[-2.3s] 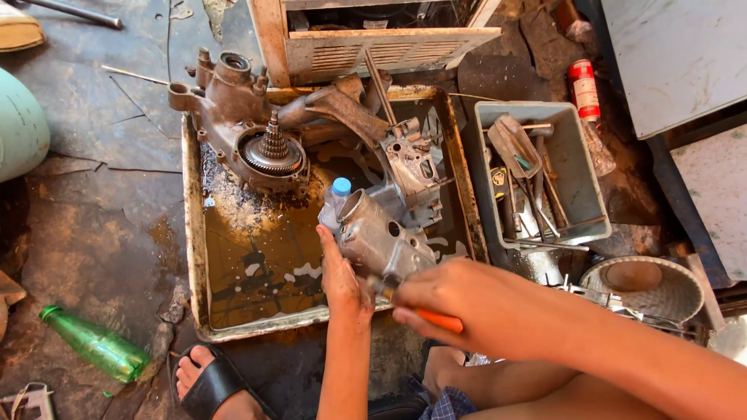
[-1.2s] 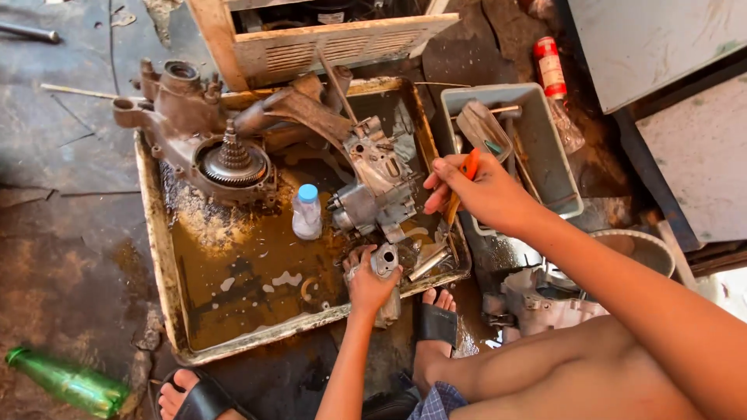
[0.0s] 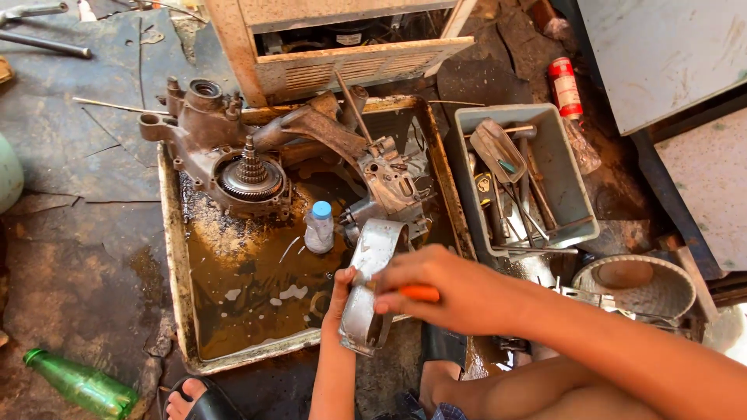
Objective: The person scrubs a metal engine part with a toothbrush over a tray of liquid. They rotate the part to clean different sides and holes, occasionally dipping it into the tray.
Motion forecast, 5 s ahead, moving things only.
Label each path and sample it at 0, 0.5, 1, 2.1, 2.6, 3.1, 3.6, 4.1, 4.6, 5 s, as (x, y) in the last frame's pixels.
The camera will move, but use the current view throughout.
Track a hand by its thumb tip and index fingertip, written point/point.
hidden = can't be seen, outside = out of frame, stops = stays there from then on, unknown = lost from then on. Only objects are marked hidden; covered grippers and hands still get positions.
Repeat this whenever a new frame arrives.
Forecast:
silver metal engine housing: (371, 283) (368, 291) (361, 290) (364, 279) (370, 272) (367, 276) (363, 291) (351, 294) (350, 293) (348, 284)
orange-handled brush: (404, 291) (413, 258) (417, 257) (406, 299) (403, 315) (401, 327) (408, 325) (411, 319) (386, 349) (388, 346)
left hand: (358, 262)/(384, 262) (356, 279)/(389, 261) (336, 268)/(389, 258) (353, 262)/(382, 251) (356, 244)/(393, 248) (347, 238)/(398, 250) (337, 268)/(371, 254) (321, 293)/(361, 240) (312, 289)/(374, 244) (312, 271)/(364, 233)
right hand: (381, 307)/(382, 311) (391, 266)/(390, 272) (398, 261)/(396, 270) (390, 314)/(386, 327) (386, 326)/(383, 342) (382, 340)/(394, 355) (387, 340)/(419, 345) (390, 328)/(411, 333) (363, 358)/(395, 358) (359, 356)/(368, 350)

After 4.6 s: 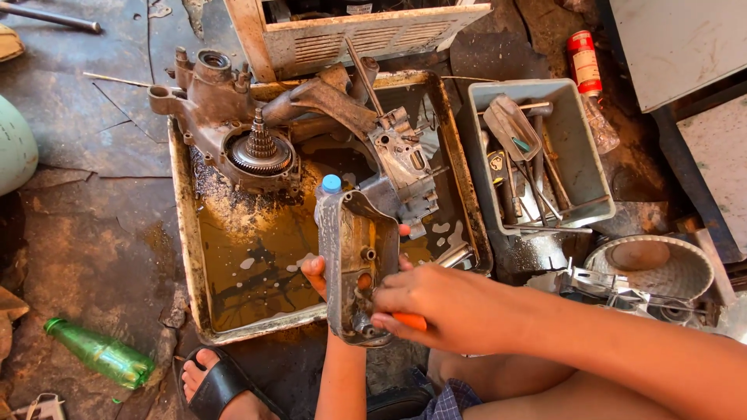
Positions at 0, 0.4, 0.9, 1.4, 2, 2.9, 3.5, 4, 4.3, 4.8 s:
silver metal engine housing: (360, 266) (358, 257) (371, 256) (380, 259) (374, 266) (378, 257) (404, 246) (412, 266) (390, 263) (390, 254)
orange-handled brush: (397, 316) (399, 312) (404, 288) (415, 272) (437, 267) (453, 231) (463, 225) (462, 221) (473, 195) (487, 214)
left hand: (322, 262)/(385, 218) (323, 243)/(374, 206) (340, 244)/(381, 214) (340, 243)/(373, 218) (352, 245)/(376, 226) (378, 240)/(354, 209) (421, 271)/(349, 199) (381, 239)/(394, 251) (362, 232)/(369, 253) (355, 231)/(351, 261)
right hand: (374, 324)/(405, 326) (370, 321)/(378, 317) (421, 280)/(377, 268) (407, 275)/(389, 256) (415, 274)/(395, 259) (427, 234)/(434, 250) (426, 197)/(420, 231) (418, 211)/(427, 242) (462, 162)/(457, 195) (456, 195)/(446, 233)

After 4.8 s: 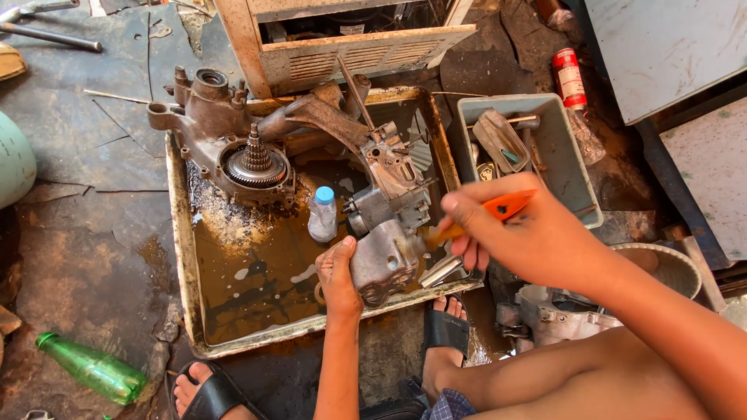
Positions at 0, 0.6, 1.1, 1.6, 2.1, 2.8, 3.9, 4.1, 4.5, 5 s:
silver metal engine housing: (384, 262) (384, 263) (373, 253) (386, 253) (380, 248) (372, 252) (366, 250) (362, 249) (380, 260) (382, 269)
orange-handled brush: (473, 220) (468, 222) (408, 285) (434, 245) (439, 218) (417, 259) (418, 298) (419, 304) (444, 282) (440, 287)
left hand: (349, 241)/(346, 270) (348, 240)/(349, 268) (334, 238)/(357, 248) (358, 233)/(367, 262) (360, 234)/(375, 250) (339, 236)/(348, 232) (328, 237)/(339, 232) (321, 242)/(331, 239) (334, 238)/(346, 234) (334, 239)/(347, 235)
right hand: (443, 203)/(434, 240) (430, 210)/(442, 245) (381, 304)/(408, 296) (408, 251)/(424, 255) (419, 222)/(420, 223) (403, 261)/(397, 267) (405, 305)/(405, 310) (416, 313)/(415, 321) (429, 292)/(428, 295) (420, 306)/(429, 308)

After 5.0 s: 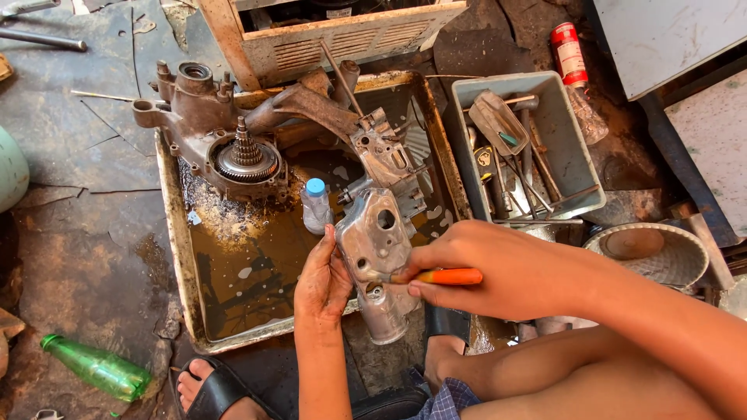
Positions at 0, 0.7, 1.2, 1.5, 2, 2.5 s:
orange-handled brush: (430, 276) (423, 228) (426, 269) (440, 255) (430, 256) (433, 248)
right hand: (408, 296)/(419, 298) (409, 238)/(396, 216) (403, 281)/(418, 280) (412, 267)/(417, 258) (402, 270)/(403, 258) (407, 263)/(395, 259)

